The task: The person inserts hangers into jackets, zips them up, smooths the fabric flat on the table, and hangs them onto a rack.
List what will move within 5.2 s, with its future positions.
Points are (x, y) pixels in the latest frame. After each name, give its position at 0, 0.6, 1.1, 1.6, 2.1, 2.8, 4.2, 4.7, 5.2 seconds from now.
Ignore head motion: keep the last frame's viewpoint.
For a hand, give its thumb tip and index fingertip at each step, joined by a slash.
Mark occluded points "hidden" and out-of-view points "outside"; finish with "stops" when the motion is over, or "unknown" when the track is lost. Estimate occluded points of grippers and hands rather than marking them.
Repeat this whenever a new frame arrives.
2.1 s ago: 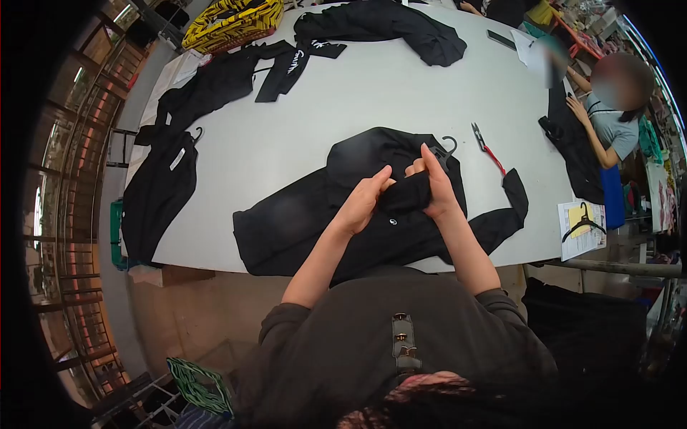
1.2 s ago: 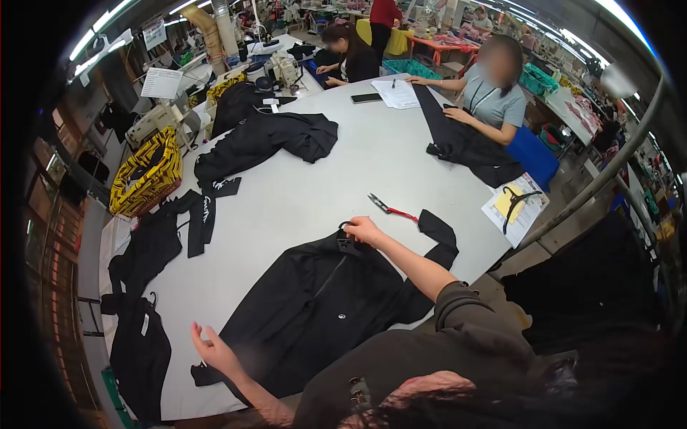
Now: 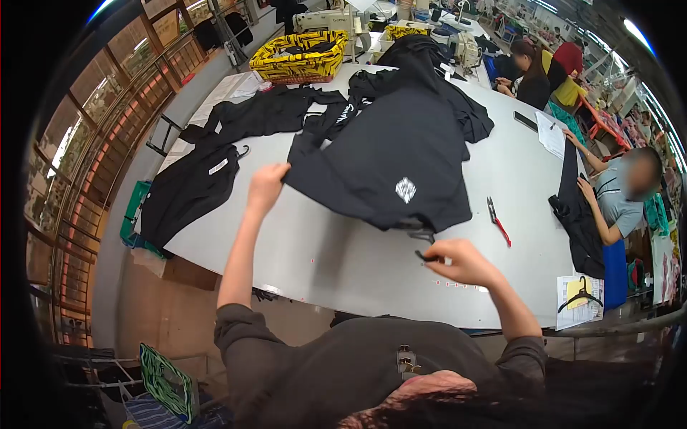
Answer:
black zip jacket with white logo: (392, 156) (390, 217) (389, 216) (390, 204) (396, 246) (394, 250) (559, 420) (569, 409) (567, 403)
black plastic hanger: (421, 234) (419, 305) (419, 305) (400, 271) (388, 252) (386, 252) hidden hidden hidden
red-handled thread snips: (497, 220) (493, 215) (507, 224) stops
left hand: (280, 175)/(287, 166) (378, 302)/(380, 289) (378, 297)/(379, 289) (373, 277)/(353, 277) (364, 260)/(353, 258) (363, 260)/(354, 256) (388, 250)/(389, 246) stops
right hand: (430, 266)/(429, 257) (487, 231)/(494, 220) (498, 236)/(505, 224) (442, 271)/(442, 268) (413, 214)/(406, 220) (428, 168)/(422, 172) unknown

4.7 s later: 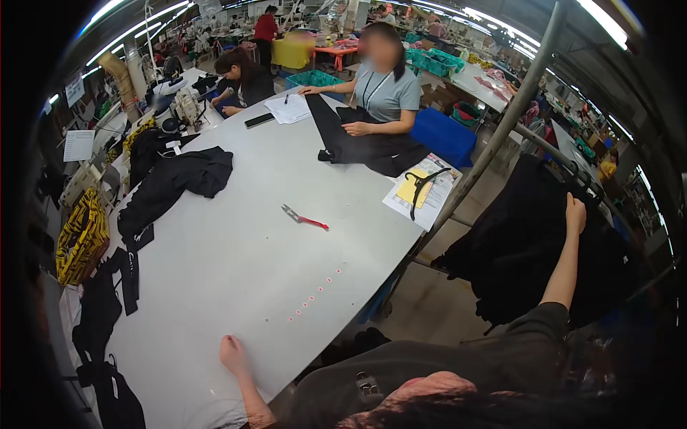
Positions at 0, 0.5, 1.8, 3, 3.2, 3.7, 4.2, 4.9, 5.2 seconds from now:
black zip jacket with white logo: (521, 247) (512, 258) stops
black jacket with white sleeve lettering: (116, 397) (116, 397) (116, 397) (110, 427) (117, 422) (160, 376) (167, 368) (185, 305) (188, 308)
black plastic hanger: (112, 364) (112, 364) (112, 364) (114, 371) (132, 366) (176, 281) (179, 274) hidden hidden
left hand: (233, 338)/(232, 339) (233, 338)/(231, 340) (233, 339)/(235, 349) (133, 387)/(135, 393) (155, 382)/(157, 389) (218, 308)/(211, 297) (215, 398)/(202, 400) (201, 369)/(191, 364) (205, 357)/(198, 355)
right hand: (570, 191)/(571, 210) (559, 203)/(571, 195) (320, 282)/(324, 267) (273, 311)/(276, 296) (273, 311)/(276, 296) (277, 315)/(276, 296) (215, 328)/(204, 316) (245, 326)/(240, 308) (261, 332)/(263, 325)

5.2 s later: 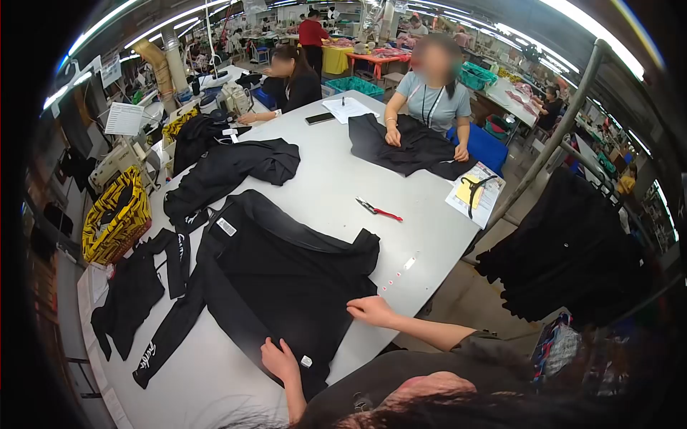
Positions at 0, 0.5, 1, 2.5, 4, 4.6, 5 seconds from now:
black jacket with white sleeve lettering: (284, 284) (288, 292) (288, 291) (270, 324) (262, 338) (294, 328) (315, 316)
left hand: (279, 341)/(269, 339) (233, 369)/(239, 363) (260, 372)/(243, 367) outside (202, 428)/(193, 428) (200, 403)/(196, 403) (322, 267)/(314, 252)
right hand: (350, 311)/(350, 305) (349, 290)/(347, 274) (350, 289)/(348, 275) (346, 290)/(341, 277) (356, 280)/(354, 273) (399, 254)/(399, 258) (398, 263)/(400, 265)

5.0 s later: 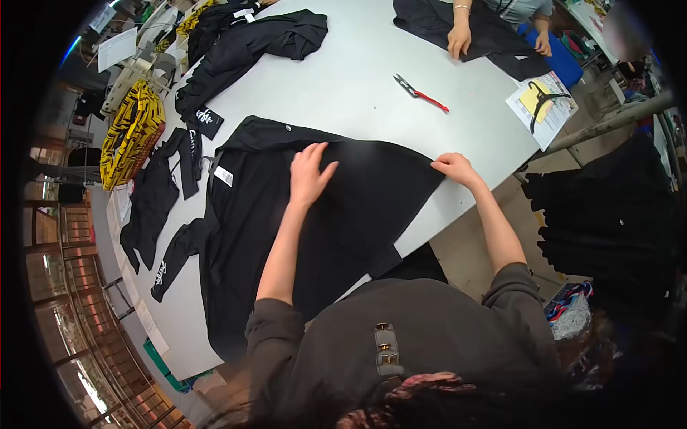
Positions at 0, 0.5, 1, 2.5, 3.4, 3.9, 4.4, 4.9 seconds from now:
black jacket with white sleeve lettering: (322, 220) (315, 199) (308, 197) (294, 237) (287, 231) (290, 227) (313, 227) (321, 237)
left hand: (334, 163)/(324, 144) (271, 120)/(270, 115) (265, 124)/(260, 121) (245, 301)/(237, 299) (223, 295)/(225, 297) (205, 247)/(195, 248) (218, 257)/(216, 260) (218, 276)/(209, 278)
right hand: (433, 165)/(437, 168) (457, 160)/(460, 162) (434, 157)/(438, 156) (376, 172)/(365, 159) (225, 174)/(226, 171) (286, 148)/(286, 143) (382, 174)/(385, 152) (405, 123)/(408, 113)

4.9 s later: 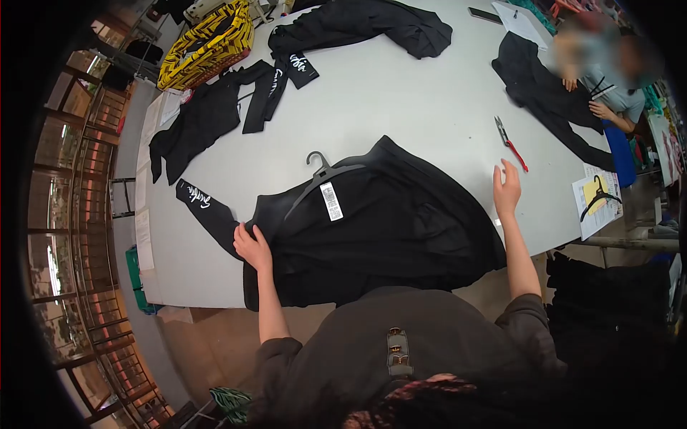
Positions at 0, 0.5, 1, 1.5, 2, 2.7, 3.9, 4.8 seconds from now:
red-handled thread snips: (509, 143) (488, 128) (406, 150) (394, 136) (403, 116) (440, 140) (447, 207) (449, 207)
black jacket with white sleeve lettering: (370, 231) (372, 220) (360, 221) (348, 223) (356, 215) (376, 206) (358, 241) (360, 245)
black plastic hanger: (324, 173) (324, 173) (324, 173) (324, 173) (324, 173) (354, 130) (375, 226) (379, 232)
left hand: (253, 226)/(242, 223) (377, 149)/(371, 145) (374, 147)/(370, 149) (355, 149)/(349, 142) (268, 179)/(264, 184) (277, 162)/(273, 160) (291, 255)/(287, 248) (299, 273)/(294, 263)
right hand: (498, 168)/(503, 160) (485, 125)/(487, 127) (384, 147)/(395, 146) (378, 135)/(388, 132) (398, 117)/(405, 114) (432, 138)/(432, 135) (440, 198)/(443, 194) (440, 197)/(443, 193)

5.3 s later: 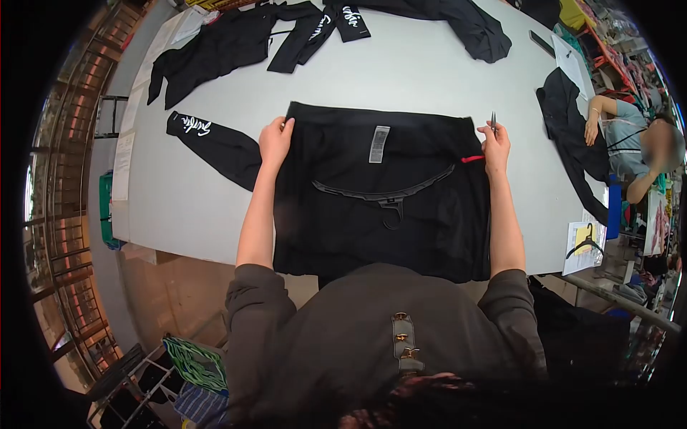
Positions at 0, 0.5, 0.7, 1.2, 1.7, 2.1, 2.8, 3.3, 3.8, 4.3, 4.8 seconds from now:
red-handled thread snips: (491, 137) (501, 170) (504, 180) stops
black jacket with white sleeve lettering: (381, 193) (381, 197) (382, 197) (374, 192) (389, 194) (391, 196) (378, 201) (387, 202) (401, 202) (376, 195) (379, 146)
black plastic hanger: (390, 201) (390, 201) (390, 201) (390, 201) (390, 201) (390, 201) (381, 192) (380, 118) (365, 111) (374, 113) (374, 113)
left hand: (293, 120)/(288, 125) (287, 148)/(282, 150) (288, 148)/(282, 150) (346, 109)/(347, 103) (397, 142)/(398, 153) (396, 155)/(397, 152) (297, 138)/(291, 143) (341, 139)/(331, 115) (339, 130)/(333, 135) (337, 180)/(322, 156) (340, 92)/(330, 72)
right hand: (487, 128)/(487, 124) (488, 147)/(498, 138) (383, 145)/(393, 128) (387, 150)/(387, 148) (410, 127)/(405, 134) (413, 144)/(407, 139) (420, 188)/(420, 181) (431, 131)/(427, 135) (459, 149)/(462, 149) (416, 215)/(419, 189) (430, 113)/(438, 92)

